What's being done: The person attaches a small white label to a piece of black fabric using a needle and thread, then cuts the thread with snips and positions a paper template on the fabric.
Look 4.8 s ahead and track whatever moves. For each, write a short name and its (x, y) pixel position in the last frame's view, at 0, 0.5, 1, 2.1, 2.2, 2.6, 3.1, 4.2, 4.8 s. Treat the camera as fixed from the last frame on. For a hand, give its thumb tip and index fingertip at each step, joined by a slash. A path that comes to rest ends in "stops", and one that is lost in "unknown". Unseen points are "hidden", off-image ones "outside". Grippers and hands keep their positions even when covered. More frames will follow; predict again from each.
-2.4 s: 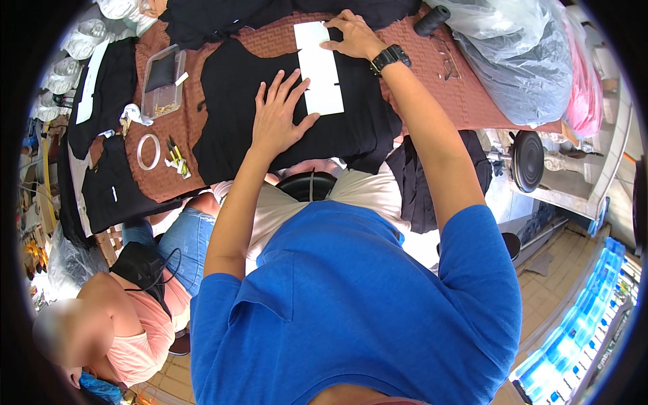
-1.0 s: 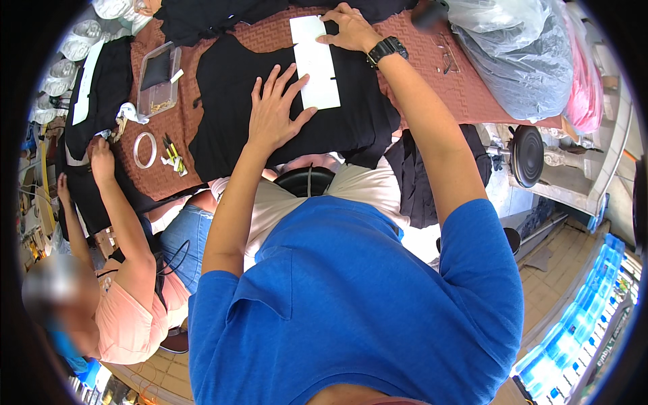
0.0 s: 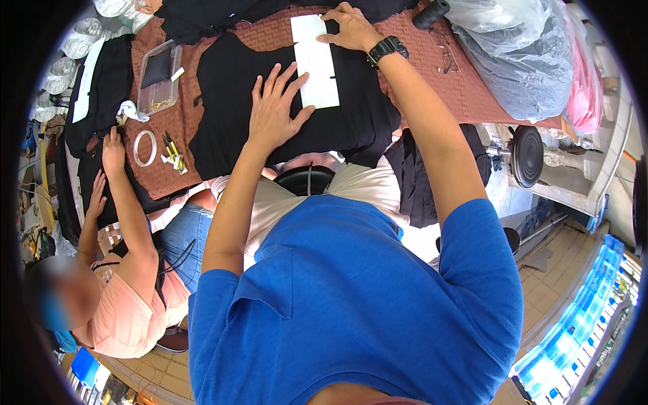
small gold safety pin: hidden hidden hidden hidden hidden hidden (154, 101) (329, 77) (332, 76)
right hand: (320, 38)/(324, 17) (320, 38)/(324, 17) (322, 38)/(324, 17) (163, 102)/(163, 101) (166, 101)/(164, 101) (164, 99)/(164, 99) (157, 100)/(152, 98) (331, 83)/(331, 71) (346, 74)/(337, 72)

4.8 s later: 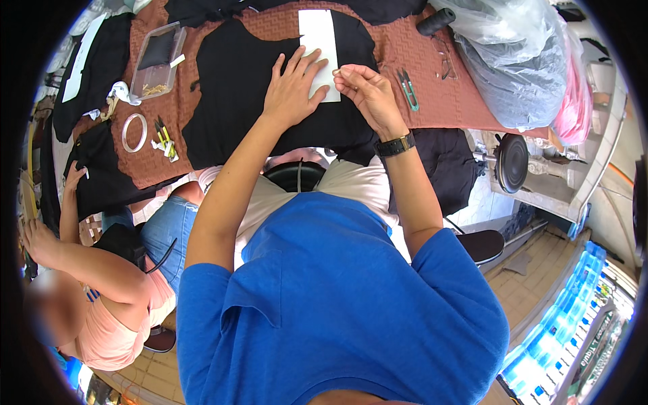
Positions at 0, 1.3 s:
right hand: (350, 71)/(341, 68) (334, 73)/(338, 71)

